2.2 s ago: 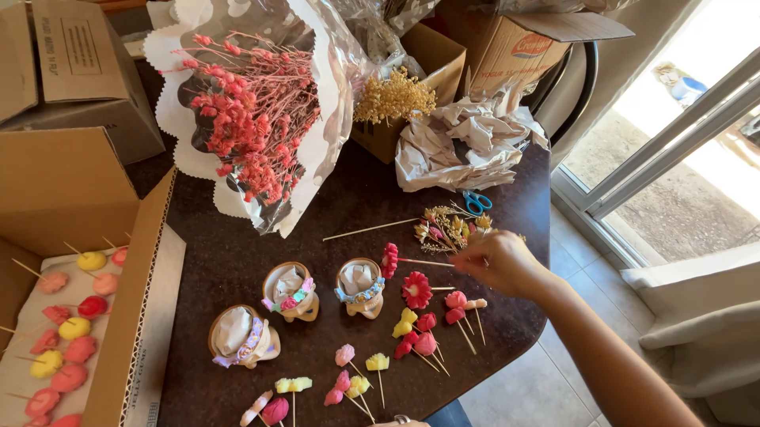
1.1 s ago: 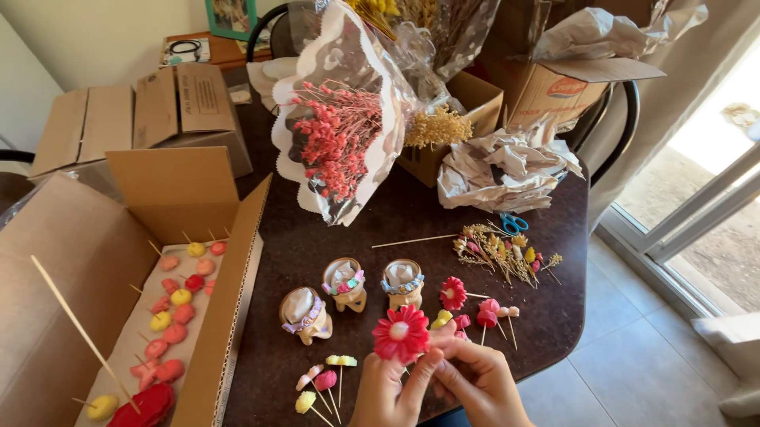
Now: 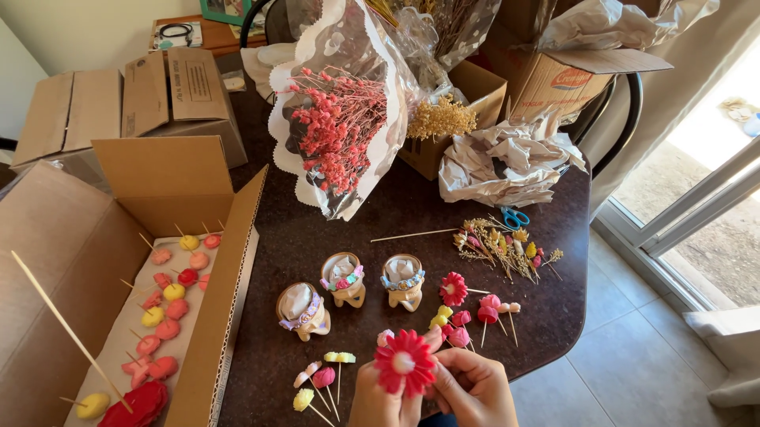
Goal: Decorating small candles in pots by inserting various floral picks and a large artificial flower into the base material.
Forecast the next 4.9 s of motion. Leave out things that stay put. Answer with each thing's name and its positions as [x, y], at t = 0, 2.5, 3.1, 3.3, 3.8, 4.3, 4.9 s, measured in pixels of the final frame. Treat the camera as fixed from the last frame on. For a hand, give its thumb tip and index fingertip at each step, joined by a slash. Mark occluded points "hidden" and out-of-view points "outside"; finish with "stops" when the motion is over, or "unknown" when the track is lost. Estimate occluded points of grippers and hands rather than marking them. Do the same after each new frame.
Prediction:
red daisy flower pick: [405, 363] [455, 378] [459, 367] [446, 356] [454, 348] [401, 228] [385, 241]
left hand: [428, 373]/[435, 357] [471, 408]/[475, 410] [456, 390]/[447, 395] [448, 383]/[449, 395] [452, 383]/[447, 395] [398, 302]/[380, 282] [403, 302]/[389, 287]
right hand: [428, 365]/[421, 371] [488, 333]/[482, 332] [460, 379]/[460, 380] [469, 395]/[466, 316] [465, 378]/[450, 345] [403, 251]/[395, 231] [391, 261]/[380, 251]

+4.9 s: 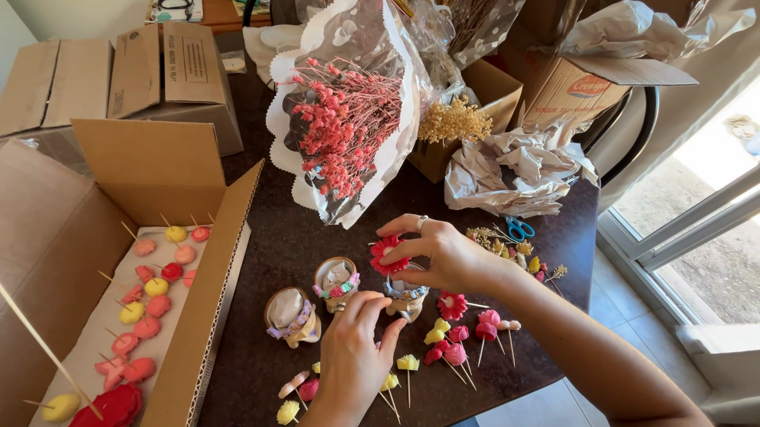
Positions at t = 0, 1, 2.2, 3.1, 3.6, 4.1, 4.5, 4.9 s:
red daisy flower pick: [388, 255] [453, 268] [457, 263] stops
long wooden skewer: hidden hidden [543, 301] [464, 237] [457, 240] [454, 256] [446, 262] [474, 245]
left hand: [402, 319]/[388, 302] [397, 323]/[386, 306] [418, 325]/[407, 255] [413, 322]/[413, 287] [413, 325]/[413, 287] [424, 322]/[401, 281] [413, 323]/[412, 298] [412, 324]/[409, 303]
right hand: [392, 276]/[382, 265] [459, 282]/[438, 259] [579, 334]/[581, 334] [430, 269]/[429, 270] [422, 272]/[425, 276] [420, 281]/[422, 283] [421, 286]/[413, 288] [437, 273]/[439, 274]

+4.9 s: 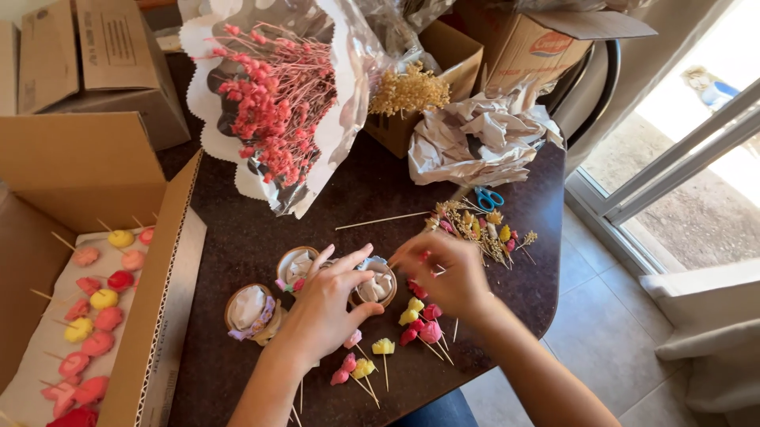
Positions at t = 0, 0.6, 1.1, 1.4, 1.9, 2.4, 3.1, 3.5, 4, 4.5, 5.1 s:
red daisy flower pick: [417, 287] [417, 287] [419, 275] [439, 250] [391, 250] [383, 267] [382, 275] [385, 275] [381, 272] [397, 273] [397, 273]
long wooden skewer: [435, 223] [478, 264] [484, 268] [488, 271] [497, 277] [497, 277] [497, 277] [497, 277] [497, 277] [497, 277] [493, 268]
left hand: [381, 308]/[377, 288] [382, 306]/[373, 272] [383, 305]/[373, 270] [383, 303]/[374, 272] [383, 305]/[372, 276] [384, 306]/[369, 275] [385, 306]/[368, 279] [384, 306]/[368, 278] [384, 306]/[369, 285] stops
right hand: [402, 255]/[403, 256] [515, 282]/[511, 284] [449, 275]/[440, 272] [430, 265]/[432, 251] [384, 266]/[383, 259] [378, 277]/[382, 277] [385, 276]/[405, 290] [381, 278]/[389, 280] [374, 276]/[393, 285] [436, 273]/[432, 262] [513, 283]/[512, 284]

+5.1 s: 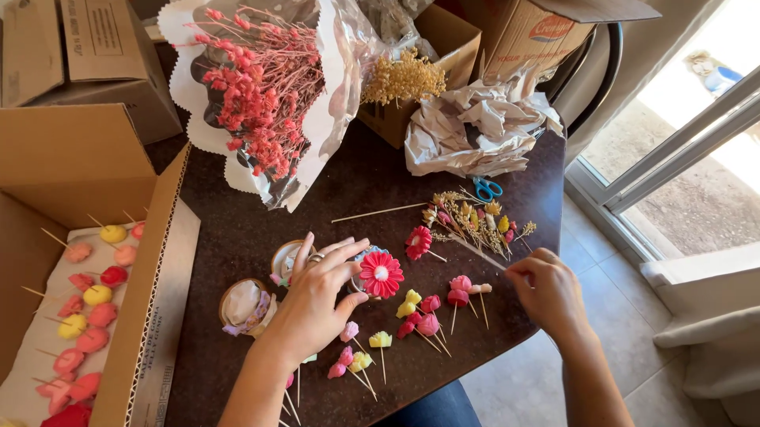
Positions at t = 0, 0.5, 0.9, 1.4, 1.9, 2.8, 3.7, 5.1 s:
long wooden skewer: [490, 260] [550, 249] [483, 309] [456, 310] [447, 305] [459, 308] [536, 299] [469, 282]
small pot with blue flower trim: [361, 275] [364, 274] [372, 278] stops
left hand: [364, 299]/[365, 279] [386, 298]/[365, 268] [390, 301]/[368, 266] [387, 300]/[369, 270] [387, 300]/[370, 267] [389, 299]/[371, 267] [389, 301]/[372, 266] [394, 302]/[373, 271]
right hand: [511, 275]/[510, 276] [525, 260]/[523, 262] [447, 297]/[443, 294] [422, 296]/[416, 293] [415, 290]/[407, 289] [421, 291]/[411, 287] [491, 289]/[482, 285] [486, 291]/[489, 295]

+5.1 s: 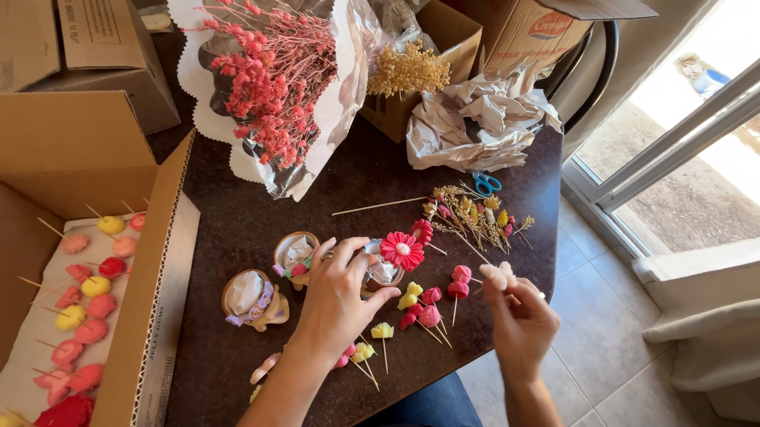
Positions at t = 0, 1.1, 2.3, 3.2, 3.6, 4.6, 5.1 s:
pale peach butterfly pick: [498, 275] [415, 290] [409, 294] [397, 291] [404, 288] [406, 285] [404, 281]
right hand: [488, 283]/[491, 286] [396, 286]/[399, 283] [393, 288]/[398, 288] [387, 281]/[405, 301] [411, 316]/[400, 286] [398, 293]/[404, 284] [395, 280]/[412, 309]

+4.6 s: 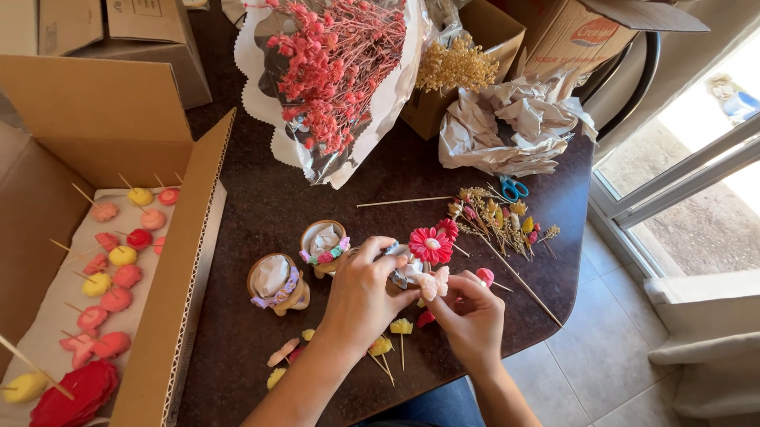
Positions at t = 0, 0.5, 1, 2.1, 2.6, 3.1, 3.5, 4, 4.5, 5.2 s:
pale peach butterfly pick: [433, 283] [433, 279] [426, 279] [405, 270] stops
small red rose pick: hidden hidden hidden [482, 293] [489, 299] [443, 293] [444, 295] [459, 296] [517, 322] [506, 307]
right hand: [424, 291]/[430, 282] [423, 277]/[437, 308] [415, 290]/[445, 311] [479, 305]/[481, 322] [466, 304]/[471, 302] [426, 287]/[433, 289] [425, 285]/[436, 289] [438, 284]/[445, 277] [494, 313]/[503, 309] [515, 306]/[519, 307]

